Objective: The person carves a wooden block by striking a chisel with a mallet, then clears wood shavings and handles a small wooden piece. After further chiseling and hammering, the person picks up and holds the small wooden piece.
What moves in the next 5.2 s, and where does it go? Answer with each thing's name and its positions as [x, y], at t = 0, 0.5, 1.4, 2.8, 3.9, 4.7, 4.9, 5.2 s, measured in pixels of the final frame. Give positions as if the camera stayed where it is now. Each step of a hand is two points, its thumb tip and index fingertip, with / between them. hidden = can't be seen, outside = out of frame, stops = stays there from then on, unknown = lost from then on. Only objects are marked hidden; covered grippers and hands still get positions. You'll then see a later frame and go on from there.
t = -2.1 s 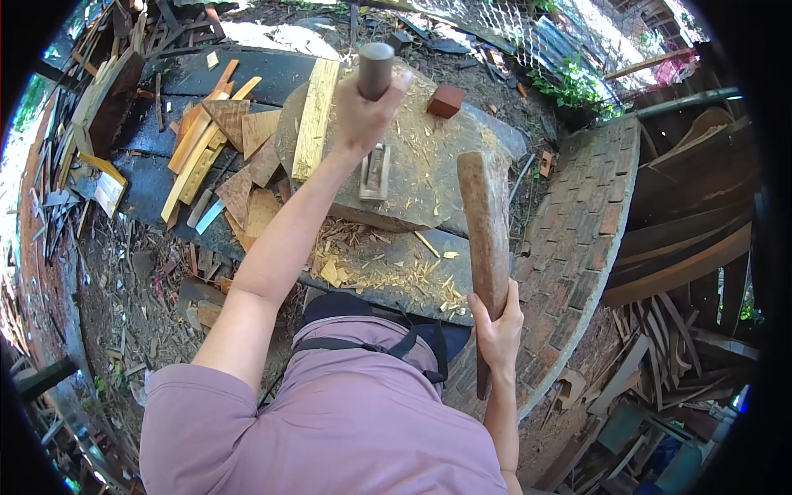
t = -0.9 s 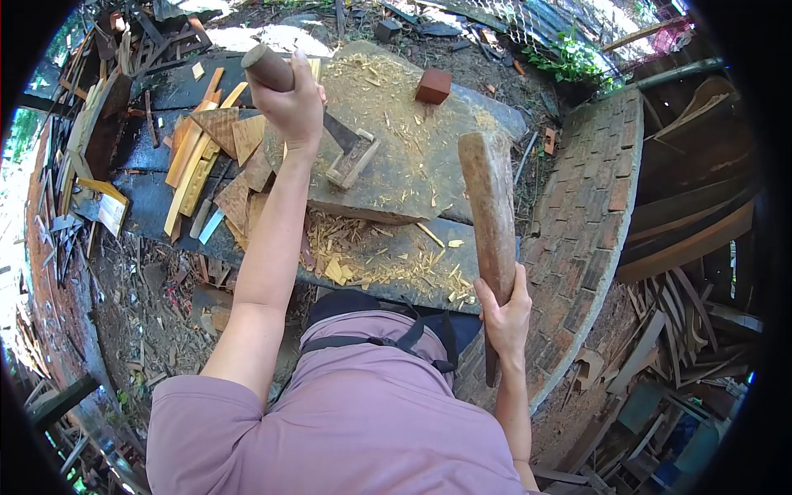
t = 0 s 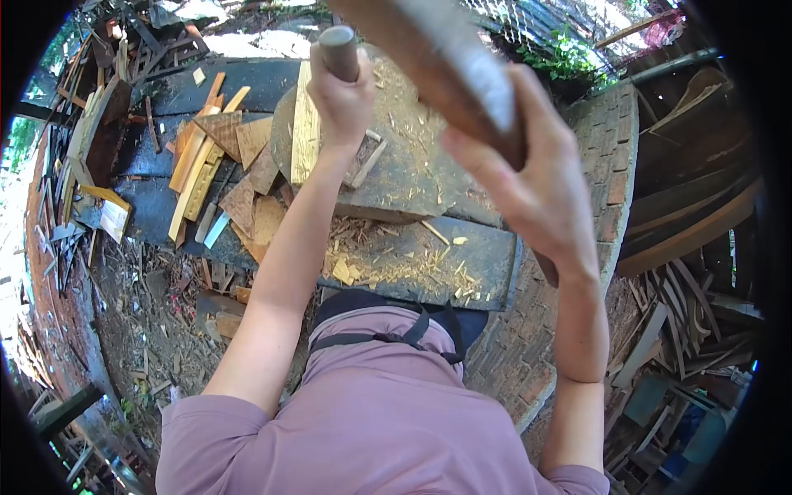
long wooden club mallet: [476, 105] [462, 115] [494, 204] [494, 209] [473, 147] [459, 230] [467, 250] [465, 254]
wide chisel with brown handle: [346, 89] [372, 81] [352, 86] [337, 103] [349, 125] [301, 142] [303, 132] [339, 126]
small hollowed wooden block: [364, 160] [364, 160] [364, 160] [364, 160] [364, 160] [378, 166] [384, 168] [388, 175]
left hand: [366, 53]/[348, 45] [396, 67]/[379, 57] [386, 42]/[375, 60] [338, 45]/[313, 47] [379, 86]/[337, 66] [252, 108]/[252, 122] [263, 78]/[261, 98] [316, 58]/[311, 81]
right hand: [447, 136]/[475, 93] [444, 150]/[470, 111] [483, 231]/[494, 219] [481, 233]/[490, 224] [453, 190]/[488, 123] [451, 255]/[468, 230] [460, 273]/[476, 252] [461, 276]/[482, 254]

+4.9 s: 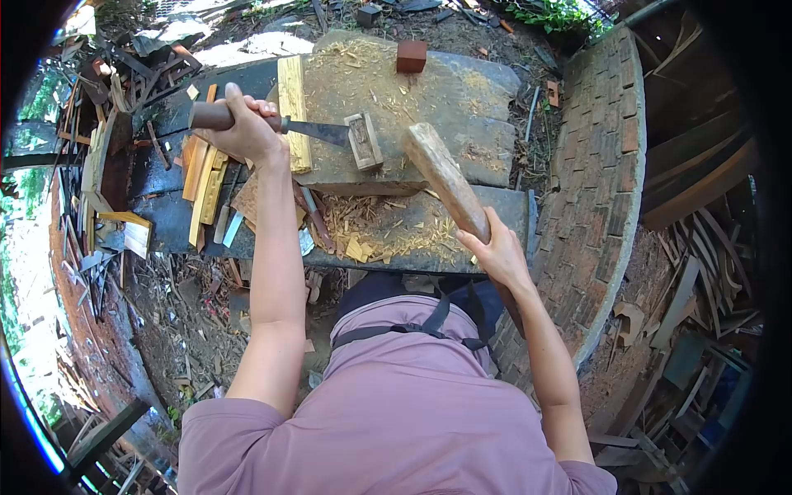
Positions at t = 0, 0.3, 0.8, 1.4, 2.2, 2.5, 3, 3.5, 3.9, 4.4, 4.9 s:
long wooden club mallet: [465, 210] [465, 215] [466, 213] [464, 215] [464, 214] [465, 214] [474, 164] [418, 152] [393, 146] [443, 173] [447, 186]
wide chisel with brown handle: [277, 124] [309, 113] [296, 124] [309, 151] [304, 146] [306, 144] [316, 141] [319, 124] [316, 120] [299, 150] [264, 141]
left hand: [230, 86]/[233, 103] [268, 57]/[270, 78] [245, 76]/[240, 88] [279, 130]/[270, 128] [292, 107]/[285, 123] [299, 107]/[288, 119] [308, 104]/[293, 116] [336, 93]/[314, 92] [330, 95]/[301, 89] [261, 128]/[267, 145] [211, 124]/[220, 137]
right hand: [459, 235]/[477, 212] [463, 238]/[484, 214] [463, 238]/[482, 215] [459, 239]/[482, 215] [460, 239]/[482, 216] [460, 238]/[482, 217] [452, 213]/[474, 190] [390, 194]/[433, 111] [380, 199]/[416, 132] [437, 199]/[460, 177] [439, 208]/[463, 193]

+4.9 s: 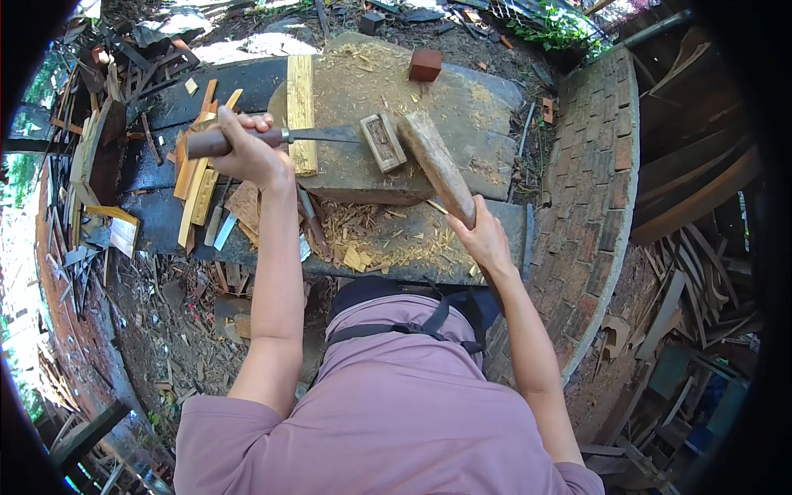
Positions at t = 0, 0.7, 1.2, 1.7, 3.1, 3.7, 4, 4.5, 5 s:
long wooden club mallet: [455, 198] [455, 192] [460, 196] [463, 189] [457, 193] [458, 196] [459, 196] [489, 146] [535, 70]
wide chisel with brown handle: [280, 136] [302, 105] [356, 101] stops
narrow chisel with grey handle: [219, 208] [219, 208] [216, 224] [215, 236] [341, 95] [385, 69] [383, 61] [386, 63] [380, 67]
left hand: [221, 113]/[228, 129] [287, 53]/[286, 58] [232, 136]/[235, 128] [216, 239]/[209, 227] [314, 20]/[310, 57] [380, 18]/[371, 36] [382, 6]/[377, 30] [403, 33]/[396, 42] [396, 38]/[392, 47]
right hand: [448, 219]/[470, 206] [449, 215]/[465, 208] [452, 216]/[472, 197] [458, 214]/[476, 204] [451, 217]/[471, 207] [452, 216]/[470, 203] [453, 216]/[471, 203] [476, 167]/[490, 159] [505, 83]/[529, 52]

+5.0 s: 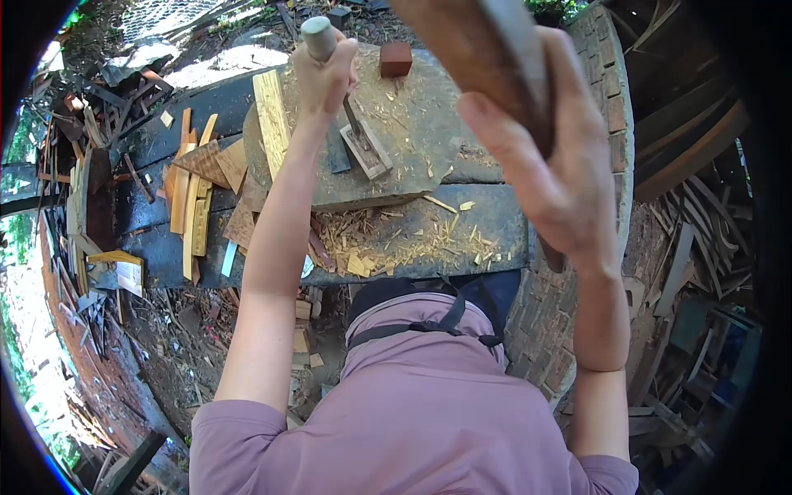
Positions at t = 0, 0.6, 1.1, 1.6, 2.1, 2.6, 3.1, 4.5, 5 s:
long wooden club mallet: [507, 74] [479, 116] [467, 194] [464, 200] [463, 198] [468, 192] [430, 99] [445, 202] [448, 202]
narrow chisel with grey handle: [339, 84] [345, 92] [295, 112] [317, 110] [317, 98] [323, 91] [341, 93] [291, 125] [307, 111]
left hand: [353, 43]/[351, 54] [359, 46]/[357, 57] [244, 70]/[255, 87] [289, 46]/[294, 75] [298, 33]/[299, 54] [314, 29]/[304, 45] [364, 51]/[337, 54] [245, 93]/[246, 100] [271, 56]/[271, 72]
right hand: [471, 101]/[498, 49] [455, 152]/[474, 104] [465, 220]/[483, 198] [462, 222]/[481, 198] [461, 222]/[480, 199] [460, 211]/[471, 198] [424, 141]/[452, 89] [444, 227]/[458, 201] [443, 224]/[455, 209]

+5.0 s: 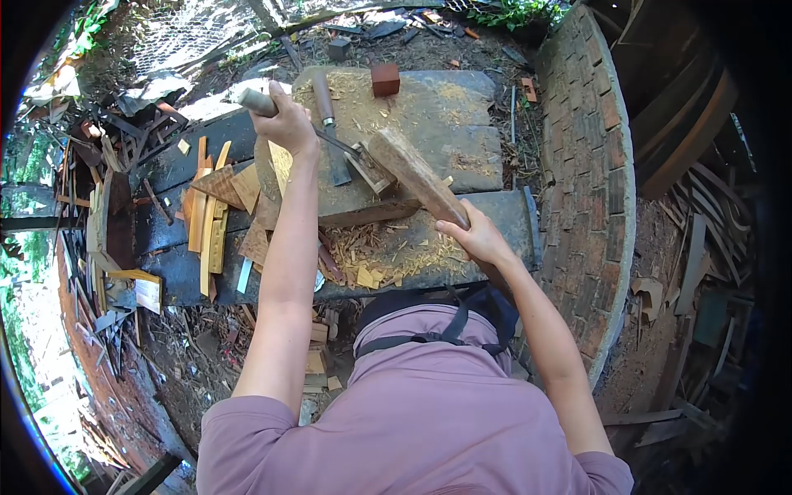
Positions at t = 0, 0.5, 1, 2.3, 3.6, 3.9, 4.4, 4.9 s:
long wooden club mallet: [443, 204] [444, 201] [443, 80] [415, 104] [463, 196] [471, 199] [454, 81] [401, 93]
narrow chisel with grey handle: [307, 127] [312, 126] [333, 122] [357, 127] [294, 138] [318, 132] [340, 121] [338, 120]
left hand: [272, 81]/[274, 95] [286, 79]/[286, 89] [336, 75]/[322, 83] [370, 92]/[351, 79] [253, 101]/[255, 114] [302, 89]/[291, 97] [351, 79]/[327, 82] [352, 84]/[326, 77]
right hand: [439, 224]/[452, 212] [440, 223]/[458, 212] [411, 104]/[430, 91] [417, 144]/[440, 99] [460, 207]/[465, 207] [470, 214]/[475, 212] [419, 111]/[436, 73] [401, 125]/[419, 85]

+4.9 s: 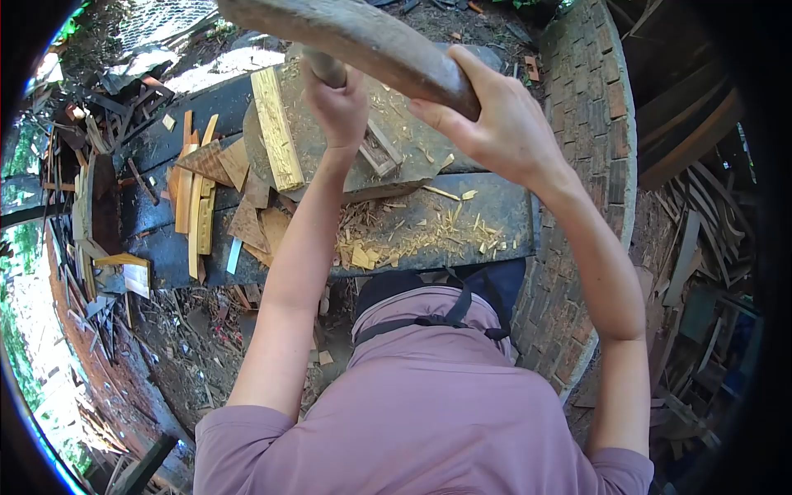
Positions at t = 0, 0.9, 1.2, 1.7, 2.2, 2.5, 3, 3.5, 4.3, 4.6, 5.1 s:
long wooden club mallet: [421, 72] [436, 186] [473, 174] [477, 167] [351, 73] [347, 75] [411, 55] [439, 130] [483, 198] [478, 206] [477, 203]
narrow chisel with grey handle: [340, 97] [298, 142] [302, 120] [310, 110] [311, 106] [310, 107] [310, 110] [308, 112] [282, 113] [307, 107] [326, 98]
left hand: [357, 56]/[328, 47] [253, 122]/[259, 130] [262, 77]/[254, 83] [290, 59]/[271, 62] [323, 57]/[279, 55] [321, 62]/[278, 58] [305, 67]/[282, 66] [292, 71]/[261, 70] [243, 80]/[232, 93] [272, 66]/[264, 81] [295, 51]/[290, 59]
right hand: [420, 110]/[440, 64] [434, 203]/[442, 199] [472, 192]/[477, 190] [477, 189]/[475, 189] [354, 110]/[377, 64] [346, 114]/[361, 64] [367, 101]/[383, 46] [419, 151]/[436, 135] [483, 211]/[482, 205] [478, 223]/[479, 214] [475, 222]/[479, 216]

